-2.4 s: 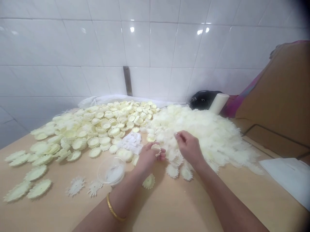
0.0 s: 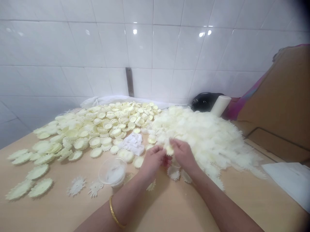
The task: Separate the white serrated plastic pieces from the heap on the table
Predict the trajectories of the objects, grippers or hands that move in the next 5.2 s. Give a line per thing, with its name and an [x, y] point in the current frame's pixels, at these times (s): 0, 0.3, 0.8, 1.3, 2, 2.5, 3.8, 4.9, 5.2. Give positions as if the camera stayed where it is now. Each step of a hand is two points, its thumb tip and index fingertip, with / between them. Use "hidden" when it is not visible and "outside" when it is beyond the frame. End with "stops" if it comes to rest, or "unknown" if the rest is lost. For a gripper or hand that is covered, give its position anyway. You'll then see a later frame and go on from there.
stack of white serrated plastic pieces: [169, 150] [167, 153] [162, 151] [163, 152] [164, 149] [160, 149] [158, 148] [165, 157] [164, 158]
left hand: [169, 151]/[166, 154] [166, 152]/[163, 152] [163, 153]/[159, 150] [163, 148]/[162, 149] [171, 150]/[166, 150] [166, 147]/[157, 152] [165, 145]/[159, 148] [168, 147]/[168, 152] [167, 147]/[166, 152]
right hand: [171, 139]/[177, 150] [167, 141]/[173, 152] [171, 141]/[173, 145] [168, 144]/[168, 146] [168, 142]/[171, 152] [166, 143]/[166, 148] [169, 140]/[172, 148] [167, 143]/[167, 143] [172, 139]/[177, 148]

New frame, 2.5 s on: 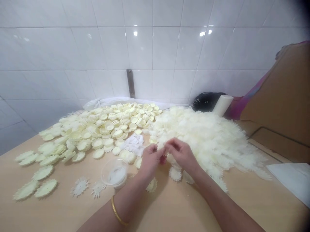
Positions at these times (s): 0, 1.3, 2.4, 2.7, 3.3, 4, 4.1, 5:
stack of white serrated plastic pieces: [161, 150] [160, 149] [167, 158] [166, 159] [160, 157] [161, 148] [162, 149] [163, 156]
left hand: [167, 147]/[159, 153] [166, 145]/[161, 148] [170, 148]/[170, 153] [169, 148]/[168, 153] [165, 148]/[163, 153] [164, 148]/[163, 143] [166, 150]/[166, 144] [166, 142]/[166, 153]
right hand: [167, 144]/[168, 148] [170, 141]/[173, 148] [168, 144]/[168, 143] [174, 140]/[179, 149] [173, 139]/[183, 151] [176, 139]/[176, 146] [175, 140]/[175, 147] [165, 145]/[164, 153]

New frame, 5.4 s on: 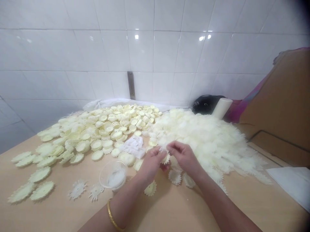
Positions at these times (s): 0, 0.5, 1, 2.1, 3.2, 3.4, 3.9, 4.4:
left hand: [170, 151]/[169, 156] [167, 155]/[168, 152] [169, 149]/[167, 155] [165, 147]/[166, 150] [166, 146]/[162, 158] [167, 148]/[164, 158] [160, 143]/[164, 153] [169, 150]/[167, 155]
right hand: [168, 147]/[167, 152] [179, 142]/[176, 138] [168, 146]/[165, 150] [180, 138]/[184, 139] [164, 159]/[162, 154] [167, 151]/[166, 155] [178, 141]/[176, 141] [176, 141]/[173, 144]

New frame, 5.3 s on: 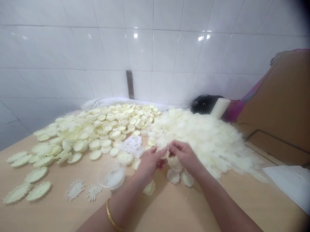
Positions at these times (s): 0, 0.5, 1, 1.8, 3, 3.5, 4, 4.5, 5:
stack of white serrated plastic pieces: [164, 154] [161, 154] [158, 155] [161, 157] [164, 159] [162, 155] [163, 160] [167, 156] [162, 156]
left hand: [167, 148]/[165, 151] [166, 150]/[161, 151] [167, 151]/[164, 155] [168, 153]/[166, 155] [170, 151]/[167, 158] [167, 151]/[163, 158] [168, 150]/[163, 158] [169, 149]/[167, 155] [169, 152]/[166, 157]
right hand: [168, 145]/[170, 153] [165, 145]/[166, 150] [179, 133]/[179, 141] [178, 143]/[175, 142] [182, 138]/[180, 142] [185, 140]/[184, 131] [173, 146]/[172, 146] [168, 148]/[171, 156] [180, 137]/[186, 138]

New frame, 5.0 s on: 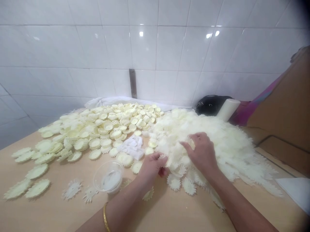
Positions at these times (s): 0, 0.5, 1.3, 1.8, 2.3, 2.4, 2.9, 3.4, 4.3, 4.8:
stack of white serrated plastic pieces: [163, 160] [163, 165] [162, 159] [163, 164] [166, 161] [165, 160] [161, 163] [158, 158] [160, 163] [155, 157]
left hand: [170, 156]/[167, 161] [169, 152]/[165, 162] [168, 153]/[167, 155] [173, 159]/[164, 164] [178, 164]/[168, 163] [177, 162]/[168, 162] [167, 153]/[167, 157] [167, 155]/[164, 160] [168, 154]/[166, 161] [165, 155]/[162, 157]
right hand: [183, 140]/[189, 141] [166, 159]/[164, 157] [180, 144]/[182, 145] [170, 154]/[169, 156] [169, 155]/[173, 159] [170, 151]/[174, 157] [172, 150]/[176, 155] [170, 154]/[169, 158] [170, 150]/[177, 164] [182, 142]/[182, 140]

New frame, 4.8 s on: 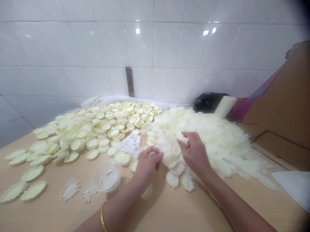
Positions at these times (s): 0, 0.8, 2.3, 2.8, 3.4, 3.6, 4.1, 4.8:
stack of white serrated plastic pieces: [154, 155] [156, 156] [162, 161] [162, 159] [160, 162] [163, 163] [162, 162] [160, 157]
left hand: [164, 153]/[160, 155] [160, 158]/[158, 149] [167, 151]/[163, 162] [167, 159]/[168, 157] [166, 151]/[166, 163] [164, 147]/[167, 162] [164, 147]/[167, 158] [164, 156]/[165, 153]
right hand: [180, 140]/[180, 138] [190, 134]/[191, 142] [175, 145]/[175, 151] [180, 142]/[177, 142] [164, 159]/[162, 160] [167, 156]/[161, 162] [172, 146]/[176, 158] [177, 145]/[176, 150]

